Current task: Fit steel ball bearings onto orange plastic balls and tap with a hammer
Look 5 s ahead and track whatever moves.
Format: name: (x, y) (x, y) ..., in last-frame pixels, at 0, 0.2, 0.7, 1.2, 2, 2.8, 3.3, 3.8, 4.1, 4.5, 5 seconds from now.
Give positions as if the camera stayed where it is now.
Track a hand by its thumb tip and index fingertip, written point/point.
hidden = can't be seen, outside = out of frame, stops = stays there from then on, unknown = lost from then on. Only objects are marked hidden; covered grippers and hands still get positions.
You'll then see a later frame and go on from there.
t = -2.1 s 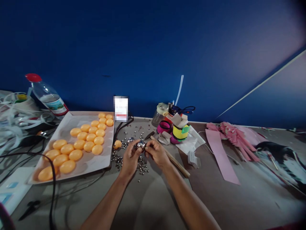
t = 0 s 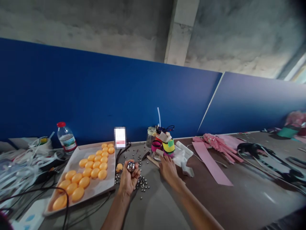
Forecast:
ball covered in steel studs: (131, 167) (131, 168) (126, 167) (127, 168) (125, 169) (126, 170) (125, 170) (127, 164) stops
wooden-handled hammer: (156, 163) (159, 166) (146, 168) (145, 175) (149, 172) (149, 173) (141, 180) (147, 173) (147, 174) (145, 174) (149, 172)
left hand: (130, 160)/(133, 163) (128, 161)/(132, 163) (121, 162)/(126, 162) (122, 162)/(124, 163) (123, 163)/(123, 163) (121, 162)/(125, 160) (119, 162)/(124, 163) (121, 161)/(124, 160) (125, 161)/(125, 159) (121, 161)/(125, 158) (122, 161)/(125, 157)
right hand: (161, 163)/(158, 157) (166, 171)/(164, 168) (157, 178)/(155, 183) (155, 182)/(154, 188) (157, 182)/(155, 191) (157, 181)/(155, 191) (154, 184)/(154, 193) (155, 182)/(154, 190) stops

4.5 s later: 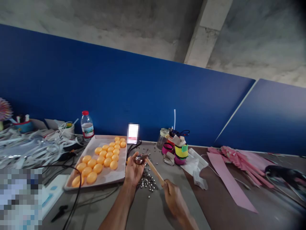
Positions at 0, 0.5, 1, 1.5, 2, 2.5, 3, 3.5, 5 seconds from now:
ball covered in steel studs: (138, 160) (140, 160) (137, 158) (138, 160) (139, 160) (139, 161) (139, 161) (140, 159) (154, 172)
wooden-handled hammer: (156, 172) (160, 171) (157, 175) (157, 173) (159, 171) (161, 175) (156, 176) (153, 176) (167, 171)
left hand: (132, 155)/(137, 153) (133, 155)/(137, 152) (134, 155)/(136, 151) (133, 156)/(141, 156) (134, 157)/(143, 158) (133, 157)/(141, 157) (135, 156)/(143, 157) (137, 156)/(141, 153) (154, 176)/(157, 166)
right hand: (166, 183)/(165, 191) (167, 183)/(165, 192) (166, 184)/(164, 192) (167, 184)/(165, 192) (168, 183)/(165, 190) (166, 184)/(164, 192) (165, 185)/(164, 193) (164, 185)/(163, 193) (174, 181)/(174, 178)

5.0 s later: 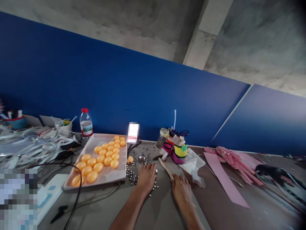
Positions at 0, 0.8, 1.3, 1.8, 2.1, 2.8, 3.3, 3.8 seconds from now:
ball covered in steel studs: (154, 171) hidden hidden hidden hidden hidden (149, 164) (149, 164)
wooden-handled hammer: (167, 170) (176, 181) stops
orange ball with a few studs: (130, 160) (130, 160) (129, 159) (149, 153) (155, 159) (142, 160) (138, 154) (138, 155)
left hand: (154, 175)/(157, 165) (147, 168)/(147, 160) (145, 168)/(147, 163) (144, 155)/(146, 154) (156, 160)/(154, 153) (139, 157)/(143, 157) (141, 155)/(136, 148) (141, 157)/(137, 151)
right hand: (174, 180)/(173, 176) (146, 153)/(144, 148) (131, 161)/(130, 160) (152, 159)/(146, 148) (157, 165)/(154, 152) (156, 169)/(152, 162) (152, 176)/(148, 174) (151, 178)/(148, 176)

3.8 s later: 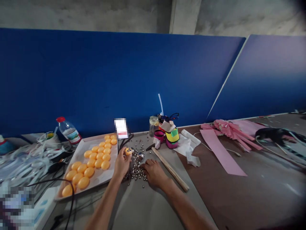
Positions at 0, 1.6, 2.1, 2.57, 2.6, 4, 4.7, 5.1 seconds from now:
orange ball with a few studs: (128, 151) (130, 161) stops
plain orange ball: hidden (107, 160) (107, 162) (130, 162) (131, 162) (135, 162) stops
left hand: (130, 153)/(127, 148) (107, 164)/(107, 157) (106, 165)/(107, 161) (129, 164)/(130, 154) (130, 164)/(130, 154) (134, 164)/(134, 155) stops
right hand: (144, 171)/(141, 168) (145, 168)/(142, 166) (145, 170)/(142, 170) (145, 171)/(143, 168) (145, 172)/(143, 169) (147, 165)/(144, 165) (149, 161)/(148, 165) (147, 160)/(148, 162)

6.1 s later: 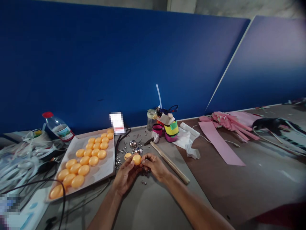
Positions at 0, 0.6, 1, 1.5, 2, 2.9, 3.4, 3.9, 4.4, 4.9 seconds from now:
orange ball with a few studs: (128, 157) (128, 157) (128, 157) (128, 157) (128, 157) (128, 157) (130, 157) (135, 157) (136, 159) (137, 159)
plain orange ball: (137, 160) (137, 159) (137, 159) (136, 159) (129, 156) (118, 153) (123, 152) (121, 156) stops

